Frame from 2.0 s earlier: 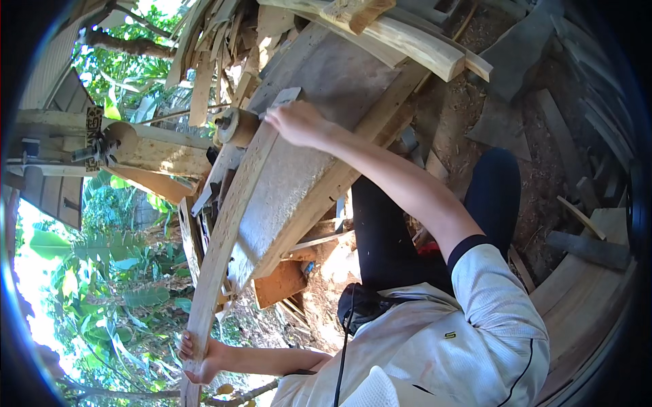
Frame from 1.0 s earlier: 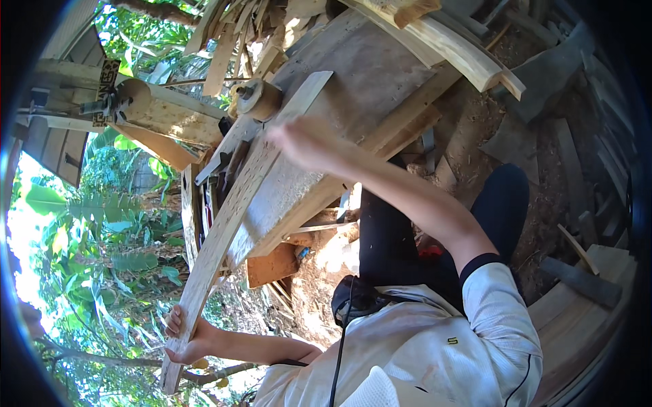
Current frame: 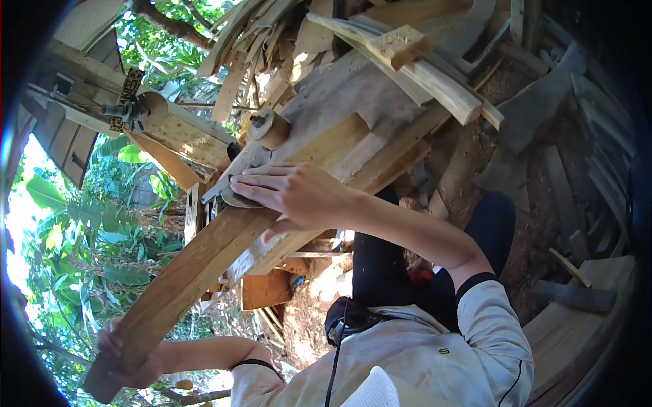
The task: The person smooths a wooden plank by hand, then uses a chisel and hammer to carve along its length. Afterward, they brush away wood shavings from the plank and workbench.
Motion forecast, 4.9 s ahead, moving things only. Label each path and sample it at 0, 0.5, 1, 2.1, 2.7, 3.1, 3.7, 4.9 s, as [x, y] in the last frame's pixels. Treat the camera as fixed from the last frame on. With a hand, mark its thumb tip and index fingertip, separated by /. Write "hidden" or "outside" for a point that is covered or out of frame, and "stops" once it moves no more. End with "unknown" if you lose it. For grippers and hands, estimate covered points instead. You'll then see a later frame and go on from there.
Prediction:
long wooden plank: [222, 244] [211, 238] [306, 50] [244, 220] [234, 229] [240, 241] [236, 236] [243, 226]
round sandpaper disc: [240, 195] [289, 190] [390, 98] [283, 205] [241, 183] hidden hidden hidden
left hand: [114, 371]/[114, 355] [32, 273]/[36, 257] [153, 190]/[162, 136] [224, 361]/[203, 317] [194, 373]/[187, 341] [183, 377]/[183, 354] [170, 375]/[171, 355] [169, 372]/[166, 347]
right hand: [266, 228]/[235, 182] [285, 228]/[271, 202] [344, 112]/[341, 109] [270, 187]/[263, 191] [247, 219]/[239, 207] [254, 194]/[263, 194] [295, 136]/[304, 141] [255, 226]/[244, 208]

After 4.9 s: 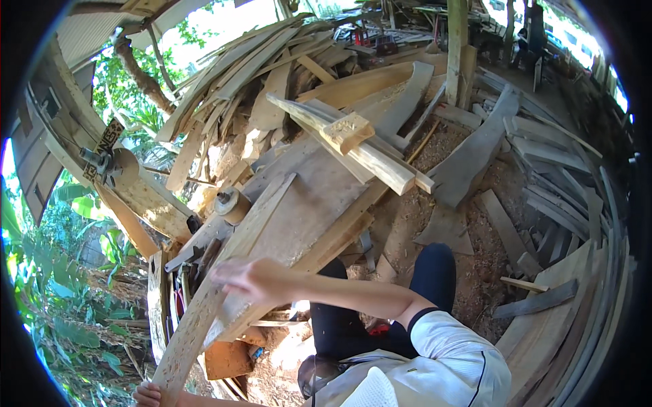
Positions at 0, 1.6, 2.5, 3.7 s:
long wooden plank: [211, 295] [229, 307] [240, 306] [237, 297]
round sandpaper disc: hidden [280, 209] [301, 188] hidden
left hand: outside/[146, 406] [144, 406]/[135, 389] outside/[130, 400] outside/[134, 404]
right hand: [229, 292]/[217, 277] [278, 214]/[278, 210] [292, 197]/[289, 192] [285, 223]/[280, 215]

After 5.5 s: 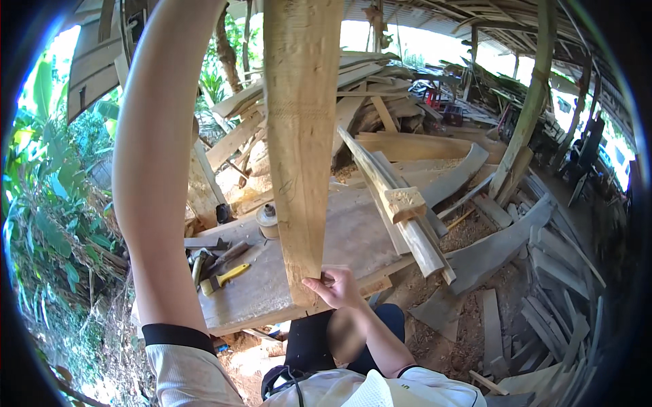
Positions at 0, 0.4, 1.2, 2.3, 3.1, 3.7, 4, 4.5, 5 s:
long wooden plank: [302, 142] [309, 181] [300, 244] [262, 267] [251, 286] [243, 293] [243, 294] [246, 298] [243, 301]
round sandpaper disc: [326, 279] [324, 273] hidden hidden hidden hidden hidden [348, 217] hidden
right hand: [305, 279]/[305, 276] [303, 273]/[301, 272] [280, 291]/[276, 291] [262, 267]/[255, 258] [279, 260]/[273, 250] [281, 257]/[277, 252] [296, 243]/[293, 236] [340, 216]/[343, 220] [332, 238]/[331, 237]

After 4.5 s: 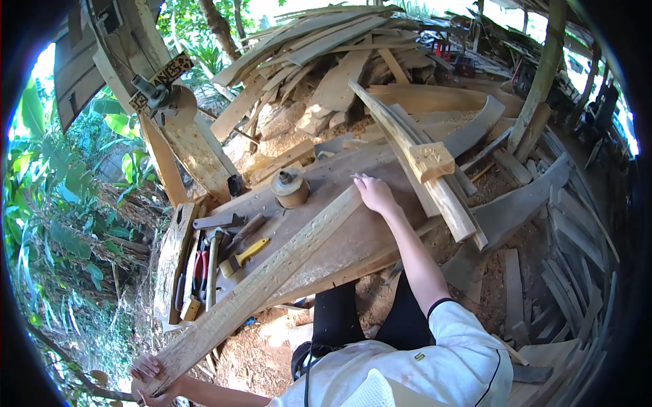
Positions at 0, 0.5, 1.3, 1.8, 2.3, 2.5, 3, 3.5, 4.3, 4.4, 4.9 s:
long wooden plank: [263, 281] [260, 282] [275, 283] [270, 280] [276, 280] [270, 279] [251, 258] [250, 279] [244, 286] [246, 280] [249, 277]
round sandpaper disc: [361, 178] hidden hidden hidden hidden hidden [219, 282] hidden hidden hidden [269, 235]
left hand: [146, 397]/[144, 378] [126, 394]/[124, 374] [142, 404]/[136, 382] [144, 401]/[138, 382] [147, 396]/[145, 379] [139, 403]/[119, 368] [124, 401]/[107, 366] outside/[123, 400] outside outside/[114, 397] outside/[115, 383]
right hand: [353, 178]/[356, 181] [347, 202]/[344, 201] [231, 337]/[212, 327] [268, 291]/[249, 277] [322, 228]/[315, 216] [331, 207]/[330, 197] [227, 296]/[215, 270] [279, 249]/[269, 237] [286, 237]/[281, 228] [241, 297]/[228, 276] [270, 255]/[264, 243]

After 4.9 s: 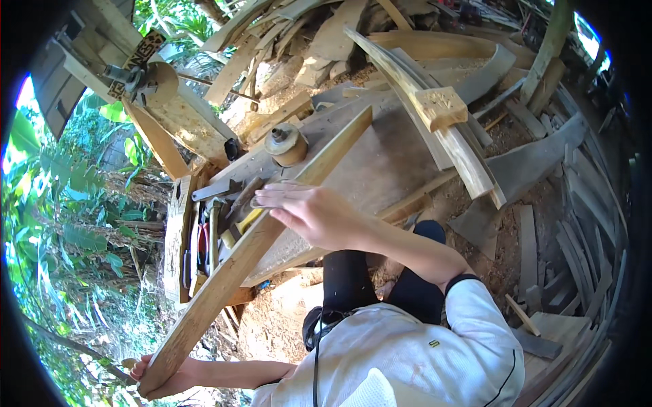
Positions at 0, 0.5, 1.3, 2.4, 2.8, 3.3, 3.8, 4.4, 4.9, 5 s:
long wooden plank: [255, 242] [258, 228] [281, 260] [285, 257] [282, 245] [280, 238] [280, 245] [287, 241] [305, 235] [297, 236]
round sandpaper disc: [263, 200] [316, 180] [372, 159] hidden hidden [199, 345] hidden hidden [368, 144] [366, 145]
left hand: [149, 401]/[133, 371] [138, 384]/[132, 369] [140, 381]/[152, 378] [165, 390]/[154, 370] [168, 385]/[160, 367] [169, 377]/[159, 354] [170, 384]/[155, 361] [178, 365]/[168, 345] [222, 344]/[228, 328] [253, 324]/[277, 312]
right hand: [265, 223]/[257, 210] [196, 348]/[186, 332] [371, 169]/[372, 160] [360, 186]/[362, 188] [262, 288]/[253, 276] [216, 361]/[196, 346] [306, 214]/[300, 199] [350, 174]/[346, 165] [364, 154]/[366, 144] [363, 154]/[364, 143]

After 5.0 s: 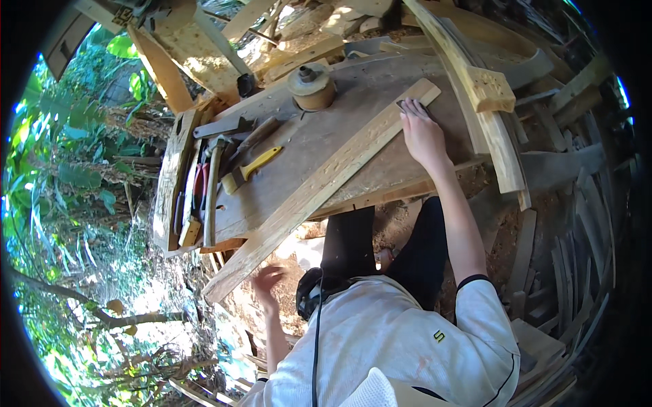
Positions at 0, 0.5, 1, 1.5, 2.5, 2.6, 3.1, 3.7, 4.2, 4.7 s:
long wooden plank: [318, 189] [321, 186] [321, 186] [336, 176] [323, 180] stops
round sandpaper disc: [407, 106] [412, 107] [408, 105] [359, 120] [262, 160] [261, 160] [264, 149] hidden hidden [199, 175]
left hand: [246, 277]/[273, 266] [379, 191]/[357, 154] [319, 342]/[340, 330] [305, 338]/[326, 331] [262, 181]/[251, 165] [262, 181]/[251, 164] [272, 165]/[258, 159] [255, 166]/[245, 158] [207, 185]/[198, 181] [223, 209]/[218, 215]
right hand: [404, 114]/[405, 104] [406, 113]/[406, 103] [402, 115]/[405, 103] [382, 122]/[384, 114] [351, 169]/[354, 147] [352, 167]/[355, 146] [365, 154]/[368, 136] stops

